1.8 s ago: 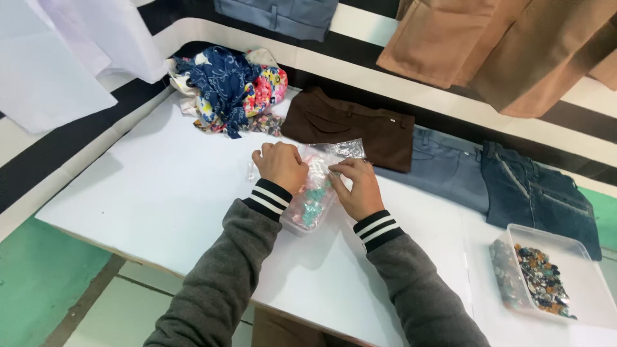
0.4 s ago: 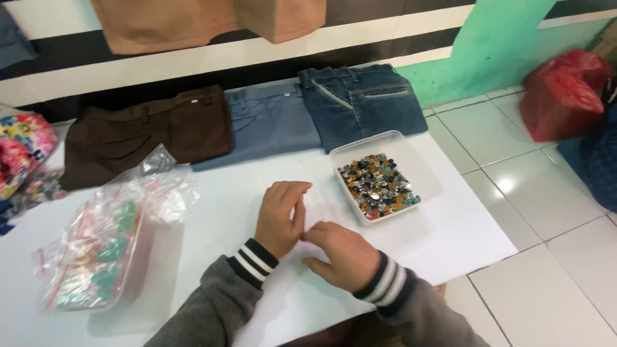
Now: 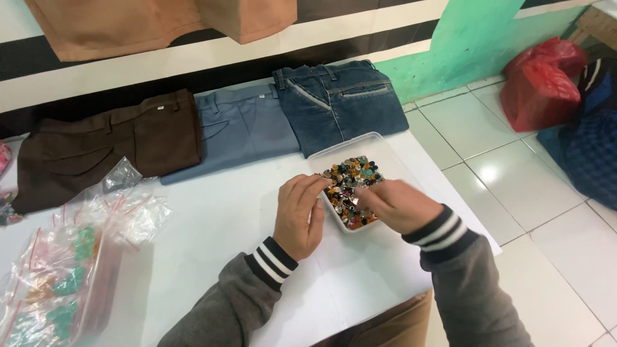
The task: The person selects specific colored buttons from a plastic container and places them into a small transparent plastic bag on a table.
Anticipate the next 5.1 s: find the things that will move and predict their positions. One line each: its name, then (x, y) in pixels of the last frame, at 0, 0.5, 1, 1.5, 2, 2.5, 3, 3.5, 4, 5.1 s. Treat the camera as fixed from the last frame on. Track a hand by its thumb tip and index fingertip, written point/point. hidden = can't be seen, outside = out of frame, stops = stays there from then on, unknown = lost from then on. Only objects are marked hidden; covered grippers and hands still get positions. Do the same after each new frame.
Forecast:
teal button: hidden hidden hidden hidden hidden hidden (303, 185) (235, 236) (230, 242) hidden
teal button: hidden hidden hidden hidden hidden hidden (315, 174) (253, 235) (236, 239) (237, 240)
left hand: (317, 201)/(332, 182) (311, 194)/(323, 177) (312, 194)/(325, 179) (321, 187)/(333, 181) (339, 191)/(336, 186) (351, 177)/(353, 174) (306, 188)/(306, 180) (232, 243)/(232, 234) (226, 249)/(226, 223) (219, 252)/(238, 253)
right hand: (356, 186)/(358, 210) (344, 156)/(349, 166) (361, 178)/(357, 175) (361, 177)/(355, 177) (362, 180)/(356, 177) (363, 180)/(353, 176) (323, 176)/(320, 170) (256, 238)/(249, 232) (236, 245)/(226, 222) (266, 266)/(278, 260)

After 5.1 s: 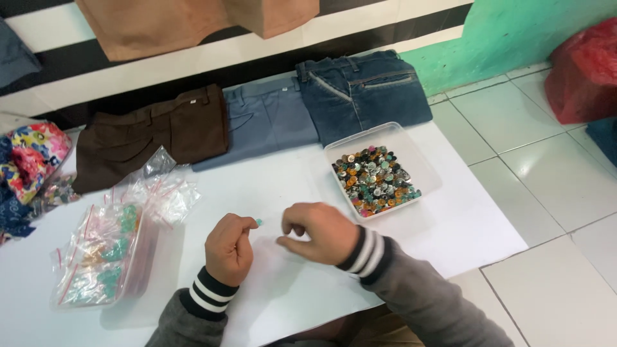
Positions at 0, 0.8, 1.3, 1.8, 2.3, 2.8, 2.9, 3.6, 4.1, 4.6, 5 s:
teal button: hidden hidden hidden hidden (342, 163) (310, 177) (296, 183) (248, 202) (254, 210) (250, 216) (251, 218)
teal button: hidden hidden hidden hidden (348, 160) (316, 176) (303, 181) (259, 202) (258, 210) (260, 213) (260, 216)
left hand: (238, 227)/(255, 228) (349, 166)/(350, 159) (363, 164)/(366, 155) (356, 171)/(360, 165) (346, 165)/(346, 154) (309, 181)/(309, 175) (294, 187)/(294, 180) (239, 209)/(242, 204) (242, 214)/(248, 208) (239, 226)/(241, 219) (240, 225)/(241, 221)
right hand: (280, 241)/(290, 237) (379, 162)/(374, 161) (373, 159)/(375, 174) (368, 177)/(364, 173) (356, 162)/(349, 154) (318, 178)/(312, 172) (302, 186)/(294, 178) (259, 208)/(249, 203) (257, 216)/(248, 210) (261, 215)/(255, 209) (262, 218)/(258, 215)

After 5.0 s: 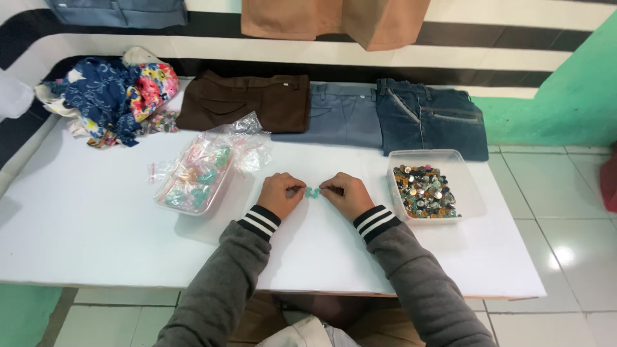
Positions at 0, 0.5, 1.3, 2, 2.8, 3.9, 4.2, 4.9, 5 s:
teal button: hidden hidden hidden hidden hidden hidden hidden (391, 158) (378, 156)
teal button: hidden hidden hidden hidden hidden hidden hidden (400, 159) (388, 158)
left hand: (302, 190)/(304, 188) (302, 193)/(302, 191) (323, 195)/(327, 191) (423, 176)/(428, 173) (423, 180)/(421, 184) (412, 172)/(418, 168) (413, 170)/(418, 165) (390, 165)/(389, 159) (377, 163)/(378, 155)
right hand: (323, 190)/(320, 187) (319, 193)/(318, 189) (367, 224)/(364, 214) (424, 199)/(418, 193) (457, 193)/(450, 183) (438, 186)/(437, 188) (435, 183)/(431, 186) (403, 159)/(402, 162) (391, 158)/(389, 161)

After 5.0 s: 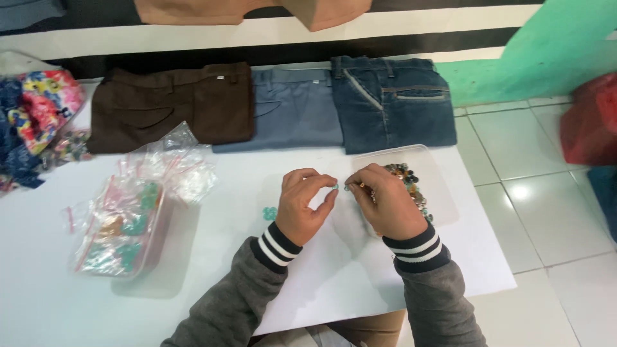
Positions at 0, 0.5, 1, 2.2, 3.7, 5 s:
teal button: (335, 187) (258, 200) (263, 203) (262, 205) (266, 206) (269, 209)
teal button: (347, 187) (273, 200) (268, 202) (271, 203) (274, 204) (268, 213)
left hand: (336, 191)/(335, 184) (257, 204)/(258, 199) (261, 207)/(265, 204) (263, 225)/(261, 221) (257, 212)/(259, 208) (256, 228)/(261, 222)
right hand: (351, 185)/(349, 187) (280, 198)/(276, 197) (273, 201)/(270, 199) (270, 222)/(275, 217) (282, 206)/(278, 201) (276, 223)/(272, 218)

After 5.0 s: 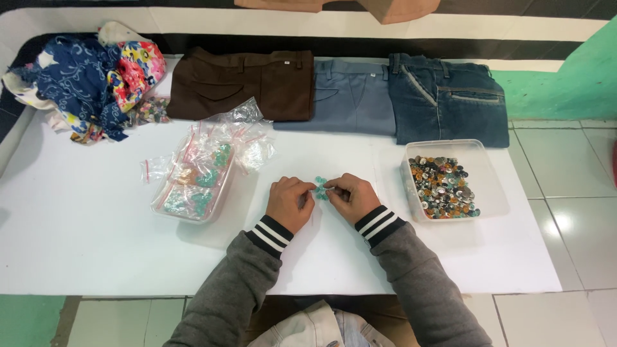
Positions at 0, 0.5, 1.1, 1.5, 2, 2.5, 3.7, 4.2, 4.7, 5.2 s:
left hand: (310, 195)/(314, 191) (313, 193)/(312, 183) (311, 191)/(314, 185) (311, 198)/(312, 186) (348, 231)/(351, 216) (422, 185)/(425, 187) (427, 171)/(431, 166) stops
right hand: (330, 192)/(326, 187) (333, 189)/(329, 181) (331, 190)/(326, 183) (334, 193)/(331, 183) (380, 256)/(374, 242) (445, 205)/(437, 208) (457, 183)/(447, 173) (449, 182)/(441, 177) (453, 171)/(447, 166) (449, 180)/(446, 176)

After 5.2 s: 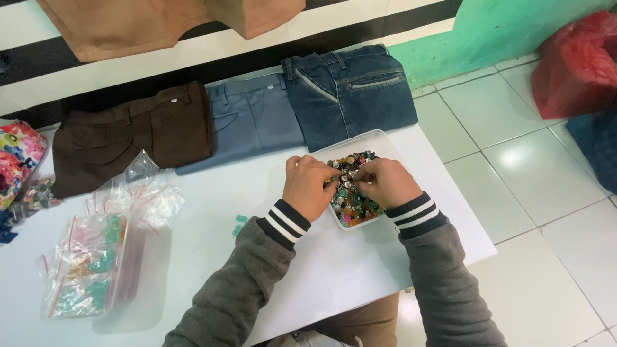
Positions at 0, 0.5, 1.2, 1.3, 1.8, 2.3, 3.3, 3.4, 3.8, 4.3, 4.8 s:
teal button: hidden hidden (291, 185) (278, 190) (236, 215) stops
teal button: hidden hidden (294, 182) (281, 186) (245, 214) stops
small clear zip bag: hidden hidden hidden hidden hidden hidden (163, 200) (162, 199) (183, 199) (206, 171) (211, 183)
left hand: (334, 182)/(338, 176) (336, 185)/(341, 178) (291, 192)/(294, 180) (277, 198)/(279, 187) (225, 224)/(228, 215) (224, 225)/(228, 218) (179, 213)/(179, 211) (179, 210)/(177, 207) (198, 204)/(199, 195) (179, 192)/(169, 176) (184, 188)/(190, 184)
right hand: (358, 184)/(356, 178) (358, 181)/(352, 175) (295, 186)/(292, 180) (279, 190)/(275, 184) (244, 220)/(238, 212) (245, 217)/(239, 208) (248, 225)/(249, 224) (248, 223)/(250, 222) (231, 189)/(239, 193) (226, 169)/(225, 178) (223, 166)/(231, 157)

